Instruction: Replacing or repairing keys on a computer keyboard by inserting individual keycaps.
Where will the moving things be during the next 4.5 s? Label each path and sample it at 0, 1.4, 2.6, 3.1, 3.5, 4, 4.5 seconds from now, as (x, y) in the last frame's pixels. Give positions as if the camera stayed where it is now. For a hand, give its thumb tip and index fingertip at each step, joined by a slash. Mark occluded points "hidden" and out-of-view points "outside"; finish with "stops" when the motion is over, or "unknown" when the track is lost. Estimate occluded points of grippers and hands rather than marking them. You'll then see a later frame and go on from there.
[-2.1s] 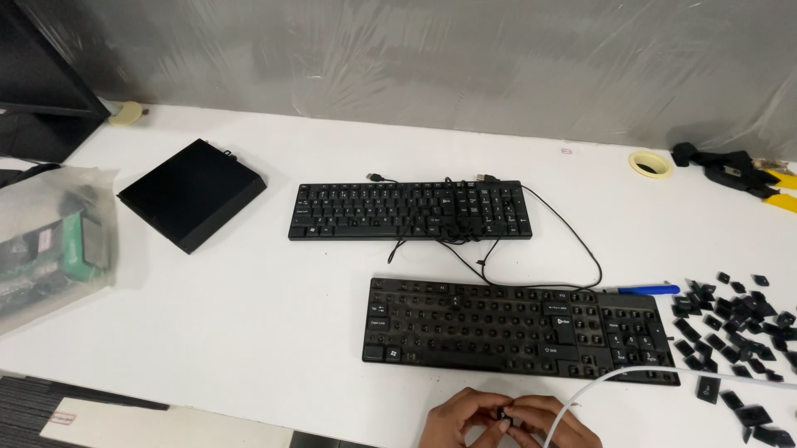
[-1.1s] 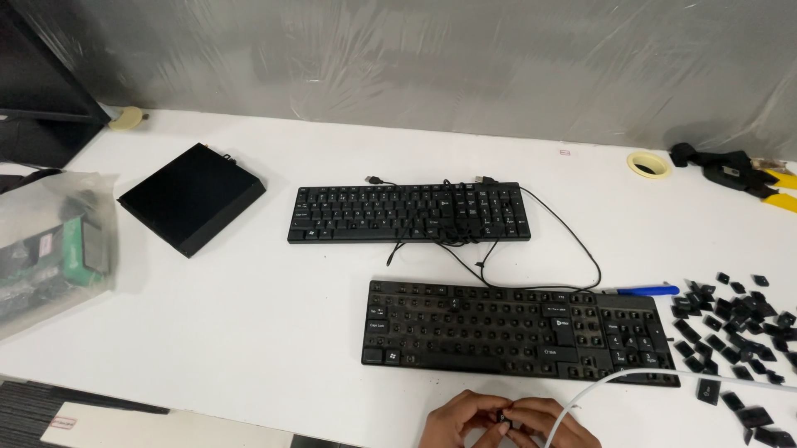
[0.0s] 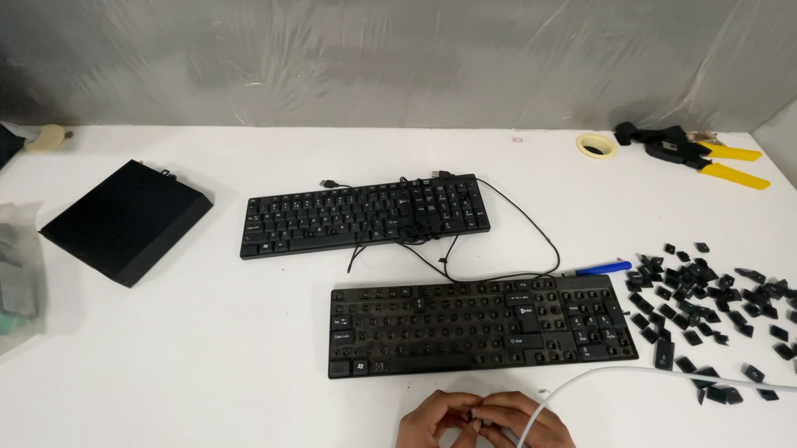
right hand: (481, 424)/(479, 412) (486, 420)/(482, 388) (492, 420)/(486, 399) (495, 420)/(489, 388) (496, 418)/(492, 382) (493, 422)/(490, 393) (486, 428)/(483, 408)

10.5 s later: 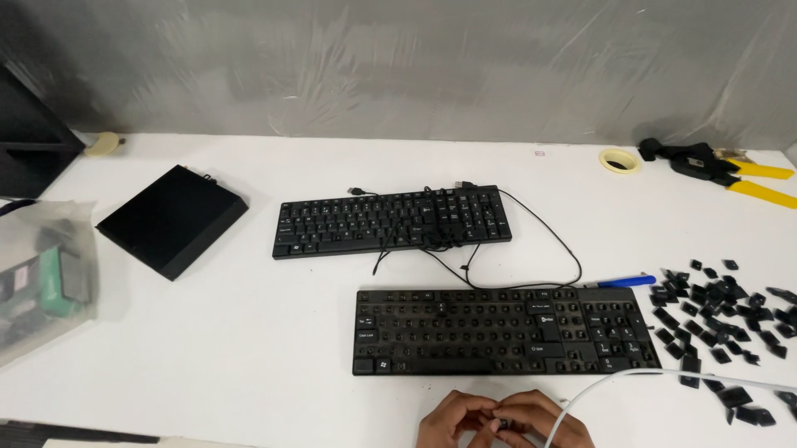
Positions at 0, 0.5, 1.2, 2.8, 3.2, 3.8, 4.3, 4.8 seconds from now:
small black keycap: (503, 423) (504, 422) (502, 418) hidden (502, 407) (501, 410) (512, 425) (773, 359)
left hand: (495, 416)/(494, 405) (495, 413)/(494, 402) (472, 409)/(477, 397) unknown

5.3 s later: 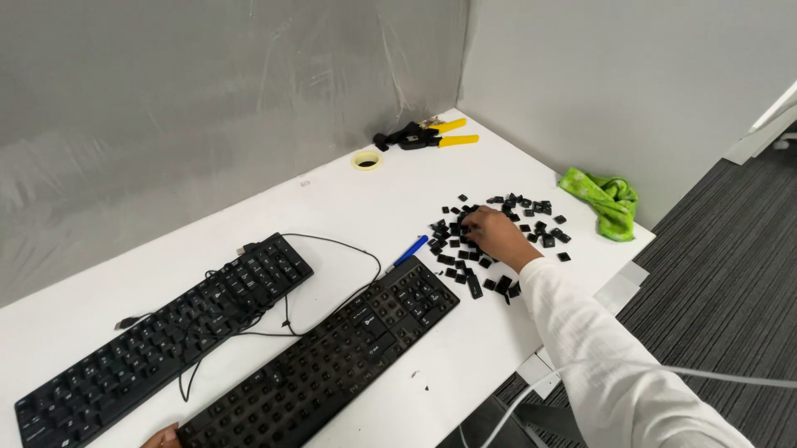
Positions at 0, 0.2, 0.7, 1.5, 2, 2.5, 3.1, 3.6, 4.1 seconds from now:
small black keycap: hidden hidden hidden (422, 284) (425, 291) (422, 291) (423, 284) (369, 406) (411, 266)
left hand: (176, 409)/(179, 413) (169, 430)/(167, 431) (167, 436)/(164, 426) (167, 436)/(164, 428) (171, 437)/(172, 427) (169, 435)/(165, 425) (167, 438)/(165, 426) (295, 437)/(305, 410) (333, 428)/(340, 411)
right hand: (470, 237)/(465, 223) (463, 237)/(456, 222) (463, 237)/(463, 222) (432, 293)/(422, 284) (432, 299)/(425, 287) (428, 300)/(424, 274) (429, 297)/(425, 273) (380, 413)/(367, 385) (413, 273)/(408, 264)

